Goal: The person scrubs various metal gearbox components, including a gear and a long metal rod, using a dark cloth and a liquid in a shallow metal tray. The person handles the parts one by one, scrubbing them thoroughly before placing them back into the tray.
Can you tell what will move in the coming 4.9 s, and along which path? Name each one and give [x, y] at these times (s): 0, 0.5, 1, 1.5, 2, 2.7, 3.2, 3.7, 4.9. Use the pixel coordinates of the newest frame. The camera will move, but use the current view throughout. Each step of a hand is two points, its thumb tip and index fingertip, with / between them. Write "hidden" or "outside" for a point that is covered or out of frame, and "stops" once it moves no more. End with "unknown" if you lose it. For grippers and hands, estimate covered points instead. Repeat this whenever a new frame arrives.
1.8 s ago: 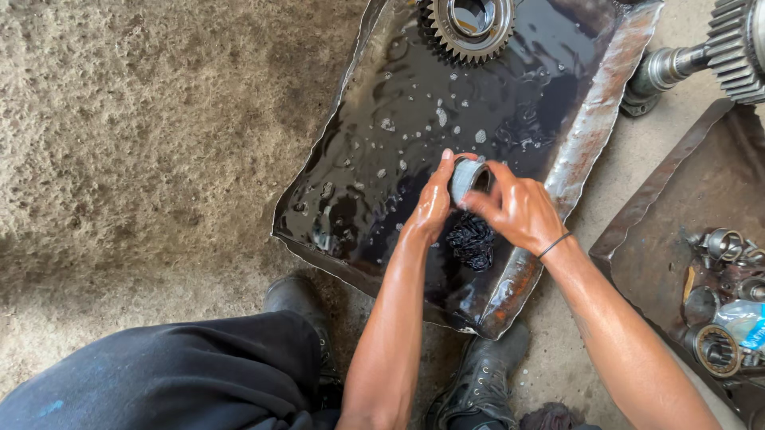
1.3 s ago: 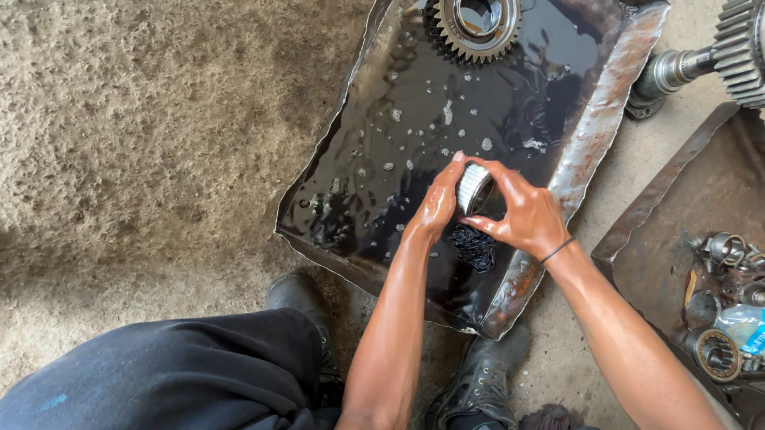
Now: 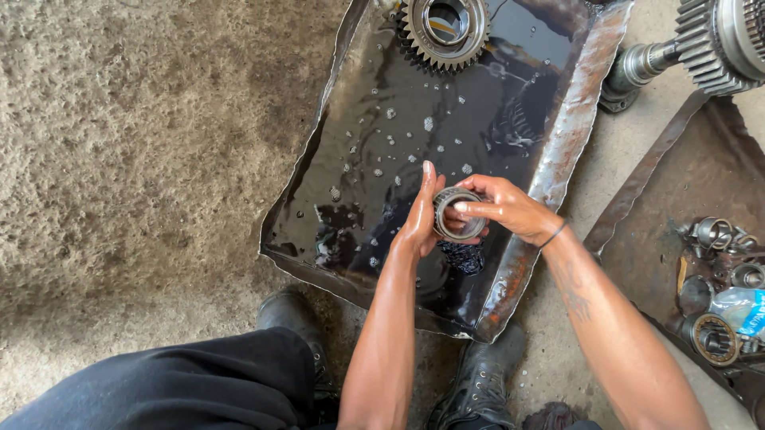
small splined metal ring: [459, 213] [487, 100] outside outside [469, 4] stops
dark blue wet scrubbing cloth: [460, 253] [460, 253] [460, 253] [460, 253] [460, 253] [443, 247] [426, 211] [418, 195] [353, 188]
left hand: [424, 168]/[440, 181] [416, 160]/[424, 171] [437, 173]/[424, 174] [439, 176]/[426, 177] [437, 180]/[425, 180] [395, 174]/[396, 176] [405, 184]/[407, 184] [398, 185]/[397, 188] [375, 147]/[369, 145]
right hand: [461, 208]/[452, 198] [489, 91]/[495, 68] [464, 17]/outside [464, 15]/[459, 1] [468, 19]/outside [455, 239]/[453, 229] [435, 231]/[424, 199] [411, 204]/[420, 187] [410, 232]/[416, 197]

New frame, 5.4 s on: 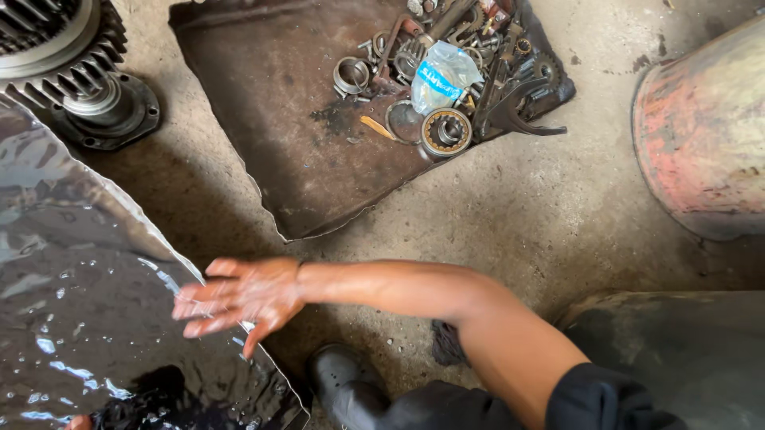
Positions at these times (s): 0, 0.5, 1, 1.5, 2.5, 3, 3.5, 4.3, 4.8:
dark blue wet scrubbing cloth: [137, 408] [145, 399] [153, 389] [121, 405] outside outside [158, 416] [197, 389] [196, 401]
long metal rod with shift fork: [496, 79] [496, 79] [494, 65] [568, 75] outside outside [22, 352] [22, 352] [63, 319]
right hand: [250, 355]/[188, 331] [528, 83]/[547, 94] [553, 57]/[538, 82] [629, 10]/[622, 31] [11, 318]/[60, 335] outside/[35, 425] [174, 420]/[159, 364] [202, 396]/[182, 371] [229, 410]/[190, 404]

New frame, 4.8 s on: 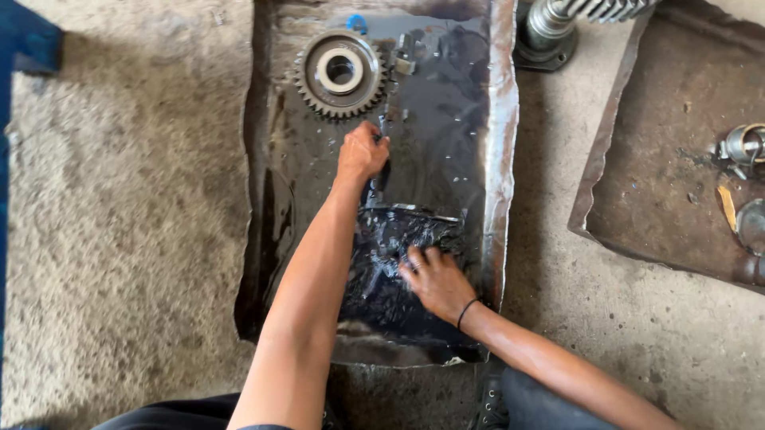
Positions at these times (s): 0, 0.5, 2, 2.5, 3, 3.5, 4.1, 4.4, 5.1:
dark blue wet scrubbing cloth: [412, 253] [425, 257] [363, 198] [351, 213] [360, 207] [361, 206] [399, 197] [380, 197] [353, 215]
long metal rod with shift fork: [382, 125] [372, 141] [377, 160] [373, 165] [374, 168] [376, 166] [376, 172] stops
left hand: [386, 139]/[374, 132] [415, 201]/[397, 204] [381, 260]/[362, 264] [386, 261]/[370, 265] [387, 264]/[373, 268] [386, 264]/[368, 268] stops
right hand: [413, 278]/[399, 249] [426, 265]/[422, 248] [374, 211]/[370, 203] [367, 221]/[361, 211] [369, 212]/[368, 209] [371, 211]/[367, 210] [407, 200]/[409, 181] [381, 212]/[381, 195] [361, 224]/[356, 218]

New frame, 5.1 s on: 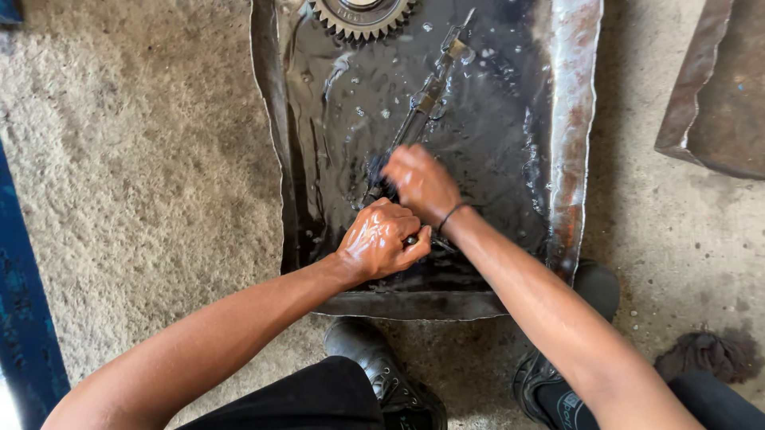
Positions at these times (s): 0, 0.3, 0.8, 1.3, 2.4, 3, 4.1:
dark blue wet scrubbing cloth: [382, 171] [381, 172] [375, 178] [471, 133] [406, 127] [404, 128] [402, 110]
right hand: [394, 180]/[386, 174] [396, 173]/[387, 173] [390, 170]/[388, 171] [452, 165]/[457, 131] [413, 142]/[409, 139] [410, 135]/[409, 136] [415, 129]/[413, 129]

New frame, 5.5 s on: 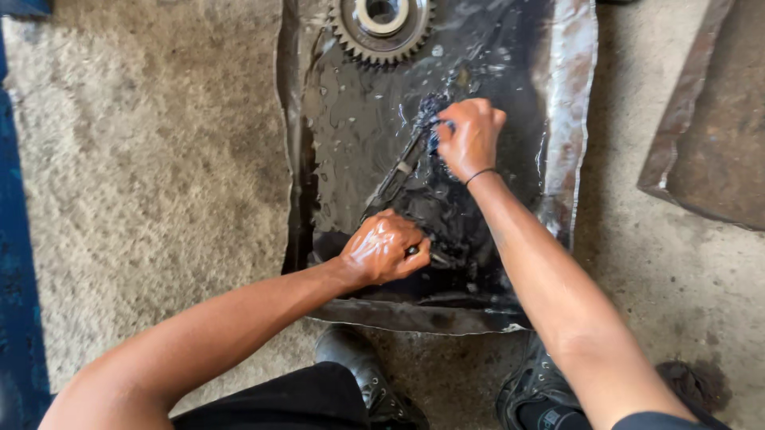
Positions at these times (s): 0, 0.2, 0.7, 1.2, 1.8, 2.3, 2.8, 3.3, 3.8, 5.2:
dark blue wet scrubbing cloth: [435, 124] [428, 133] [415, 149] [425, 144] [444, 111] [431, 104] [455, 79] [459, 90] [463, 80] [463, 63]
long metal rod with shift fork: [418, 139] [419, 135] [418, 138] [421, 137] [419, 135] [421, 131] [415, 131] [415, 132] [422, 125] [420, 116]
right hand: [437, 133]/[439, 129] [433, 139]/[432, 139] [435, 157]/[430, 150] [428, 155]/[426, 148] [451, 109]/[449, 104] [448, 109]/[442, 107] [453, 90]/[457, 69] [475, 73]/[477, 70] [467, 87]/[468, 71] [474, 62]/[469, 44]

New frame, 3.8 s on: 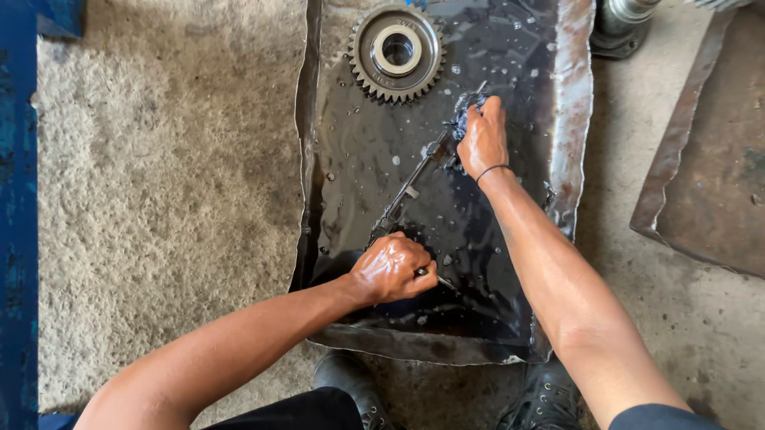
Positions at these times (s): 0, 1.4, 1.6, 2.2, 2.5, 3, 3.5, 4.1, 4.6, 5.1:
dark blue wet scrubbing cloth: [466, 119] [466, 104] [472, 89] [472, 99] [463, 104] [478, 107] [479, 162] [439, 191] [384, 208] [379, 206]
right hand: [470, 125]/[471, 111] [476, 103]/[472, 88] [485, 82]/[484, 71] [487, 88]/[488, 76] [479, 99]/[479, 90] [503, 108]/[500, 96] [479, 171]/[480, 152] [433, 193]/[434, 182] [405, 221]/[390, 207] [399, 231]/[367, 215]

